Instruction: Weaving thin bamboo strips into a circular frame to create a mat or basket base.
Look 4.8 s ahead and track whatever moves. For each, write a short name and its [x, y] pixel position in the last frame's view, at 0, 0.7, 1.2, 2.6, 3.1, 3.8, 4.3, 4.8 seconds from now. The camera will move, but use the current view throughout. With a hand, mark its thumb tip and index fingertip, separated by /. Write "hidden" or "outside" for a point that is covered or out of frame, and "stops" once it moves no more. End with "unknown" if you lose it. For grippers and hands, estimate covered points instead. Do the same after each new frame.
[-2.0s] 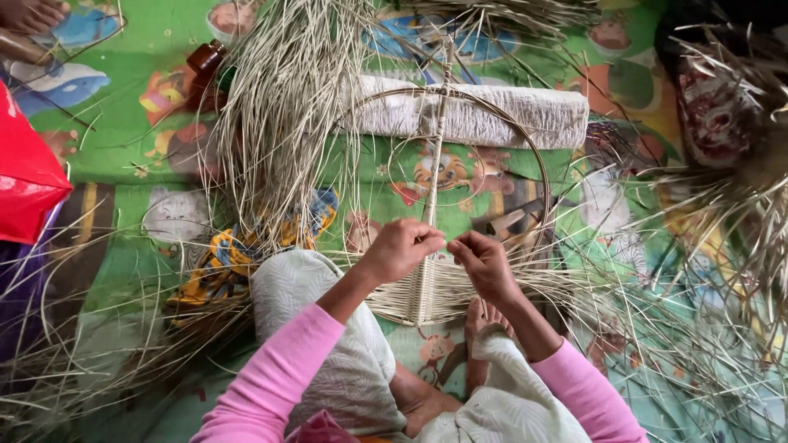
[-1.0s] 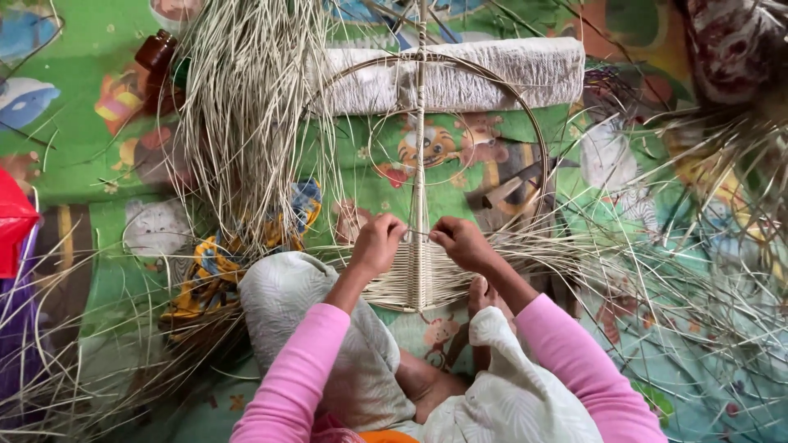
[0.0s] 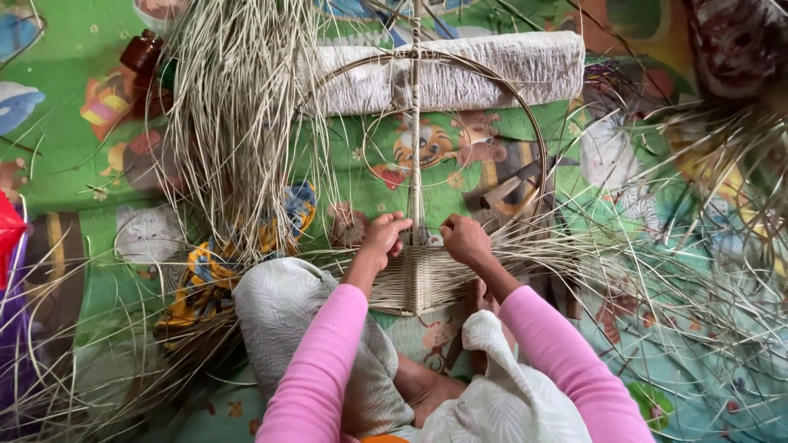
thin bamboo strip: [426, 234] [423, 235] [419, 229] [411, 231] [414, 235] [405, 240] [421, 239] [420, 238]
left hand: [410, 220]/[400, 216] [409, 220]/[404, 213] [410, 219]/[401, 211] [400, 228]/[399, 223] [403, 238]/[409, 233] [363, 234]/[359, 228] [406, 230]/[401, 218] [416, 238]/[407, 228]
right hand: [442, 230]/[442, 233] [436, 228]/[435, 231] [430, 228]/[429, 229] [419, 234]/[425, 240] [419, 235]/[426, 241] [431, 241]/[437, 244] [438, 240]/[439, 239] [430, 240]/[430, 242]

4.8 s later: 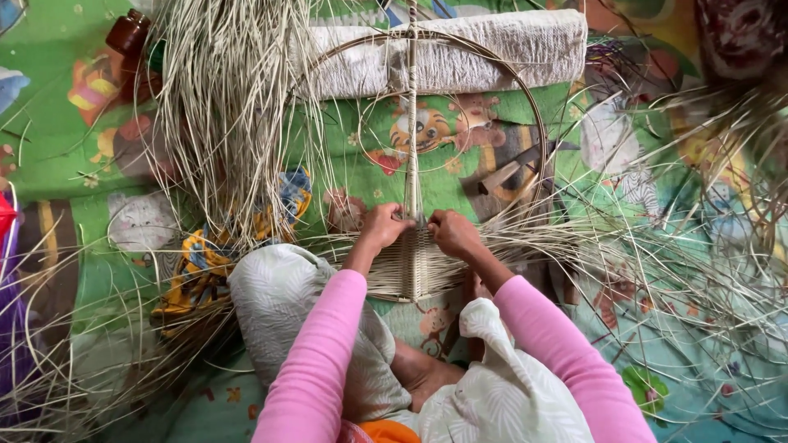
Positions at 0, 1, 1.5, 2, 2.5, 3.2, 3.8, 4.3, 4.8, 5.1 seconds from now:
thin bamboo strip: hidden hidden hidden hidden hidden [257, 191] [339, 206] [392, 240] [419, 220] [402, 238]
left hand: [416, 224]/[406, 215] [360, 238]/[365, 229] [409, 224]/[397, 209] [407, 223]/[397, 207] [415, 230]/[407, 216] [265, 212]/[275, 196] [348, 225]/[354, 230] [378, 246]/[380, 252] [392, 241]/[393, 244] [403, 243]/[398, 245]
right hand: [430, 227]/[430, 228] [442, 227]/[445, 226] [419, 227]/[423, 195] [418, 231]/[420, 207] [421, 235]/[423, 222] [423, 226]/[429, 211] [401, 232]/[401, 222] [404, 240]/[407, 245] [478, 199]/[479, 188] [405, 242]/[402, 240]

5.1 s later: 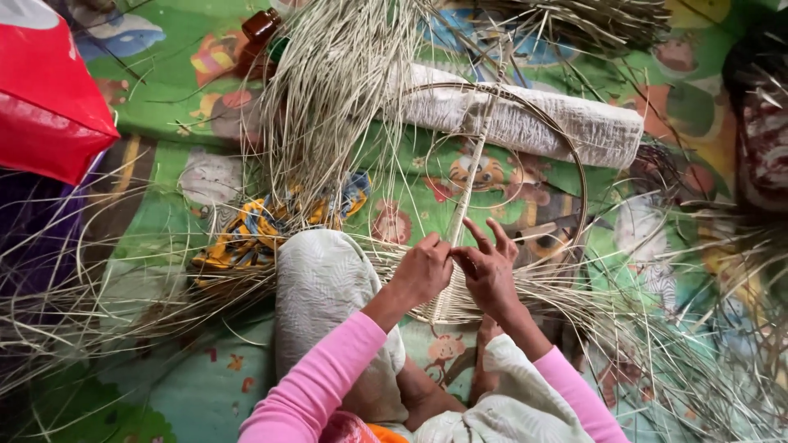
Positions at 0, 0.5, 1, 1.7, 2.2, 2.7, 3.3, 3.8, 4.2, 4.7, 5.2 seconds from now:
thin bamboo strip: [452, 252] [461, 256] [478, 260] [462, 254] [479, 252] [504, 255] [500, 256] [485, 238] [501, 255] [506, 240] [530, 228]
left hand: [451, 258]/[445, 258] [446, 269]/[442, 277] [427, 287]/[424, 295] [440, 259]/[440, 264] [452, 268]/[453, 268] [393, 252]/[397, 252] [473, 240]/[468, 243] [422, 222]/[424, 222] [478, 246]/[475, 248] [309, 175]/[310, 181] [326, 187]/[328, 180]
right hand: [454, 256]/[452, 254] [471, 249]/[475, 252] [529, 235]/[534, 238] [484, 239]/[482, 232] [508, 233]/[502, 232] [628, 246]/[618, 250] [551, 249]/[547, 245] [574, 258]/[572, 237] [543, 245]/[537, 247] [763, 292]/[750, 287] [781, 253]/[773, 239]

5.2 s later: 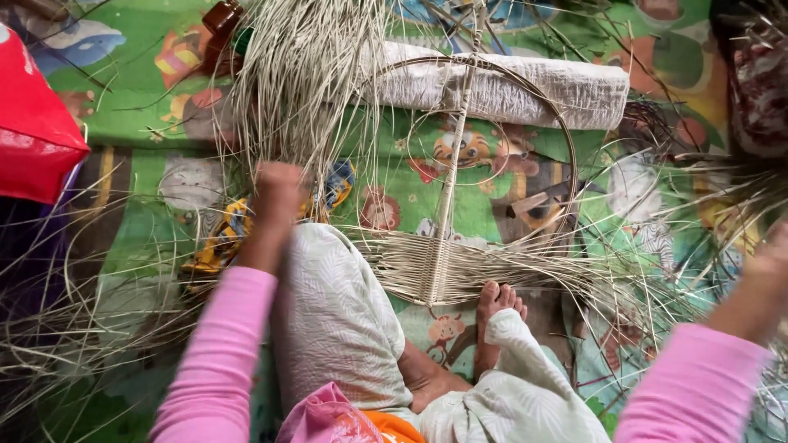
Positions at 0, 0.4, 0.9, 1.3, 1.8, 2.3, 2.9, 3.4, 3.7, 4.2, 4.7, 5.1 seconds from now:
thin bamboo strip: [517, 209] [455, 225] [448, 235] [450, 236] [447, 234] [449, 233] [444, 233] stops
left hand: [305, 189]/[307, 182] [437, 215]/[441, 218] [434, 214]/[425, 217] [440, 215]/[432, 219] [437, 237]/[435, 230] [437, 228]/[434, 228] [433, 231]/[433, 231] [433, 235]/[435, 234] [427, 232]/[429, 230] [429, 234]/[430, 232] [430, 230]/[428, 232] [425, 229]/[426, 232]
right hand: [774, 209]/[765, 194] [466, 218]/[469, 236] [464, 243]/[460, 239] [464, 241]/[459, 238] [461, 237]/[457, 237] [458, 233]/[453, 232] [457, 234]/[454, 233] [451, 236]/[447, 234] [459, 238]/[456, 236] [460, 235]/[457, 238] [454, 237]/[450, 239] [452, 236]/[448, 237]

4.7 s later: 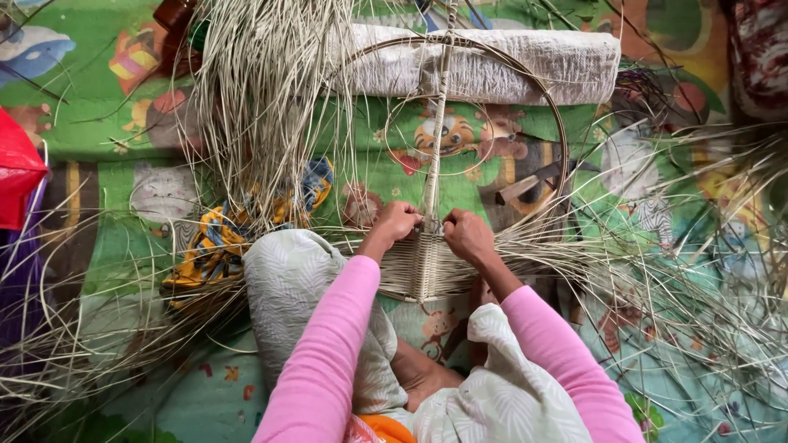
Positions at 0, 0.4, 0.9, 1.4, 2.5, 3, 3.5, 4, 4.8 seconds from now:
thin bamboo strip: [433, 221] [432, 221] [428, 222] [427, 222] [430, 224] [376, 224] [355, 225] [428, 225] [429, 225]
left hand: [422, 219]/[420, 220] [417, 218]/[419, 221] [407, 213]/[405, 224] [412, 217]/[410, 219] [417, 225]/[411, 230] [215, 221]/[208, 223] unknown

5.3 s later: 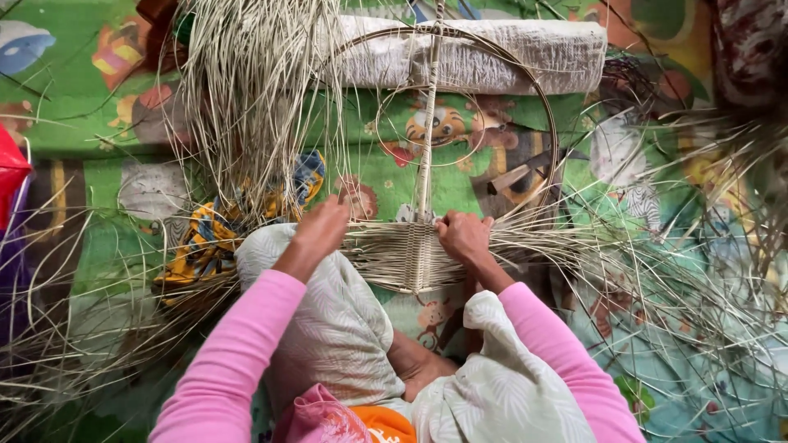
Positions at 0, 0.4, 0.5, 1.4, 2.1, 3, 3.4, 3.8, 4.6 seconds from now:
thin bamboo strip: [406, 223] [400, 225] [401, 226] [400, 225] [401, 226] [403, 222] [410, 224] [430, 221] [426, 224]
left hand: [334, 221]/[337, 220] [300, 211]/[301, 214] [296, 211]/[298, 214] [283, 213]/[283, 218] [285, 213]/[288, 217] [44, 298]/[52, 307] [320, 204]/[317, 185] [413, 217]/[413, 203] [417, 219]/[414, 203]
right hand: [437, 225]/[443, 229] [466, 233]/[469, 237] [466, 233]/[470, 238] [472, 232]/[476, 238] [476, 231]/[480, 239] [478, 222]/[484, 223] [470, 203]/[474, 189] [453, 214]/[453, 200] [435, 226]/[441, 203]

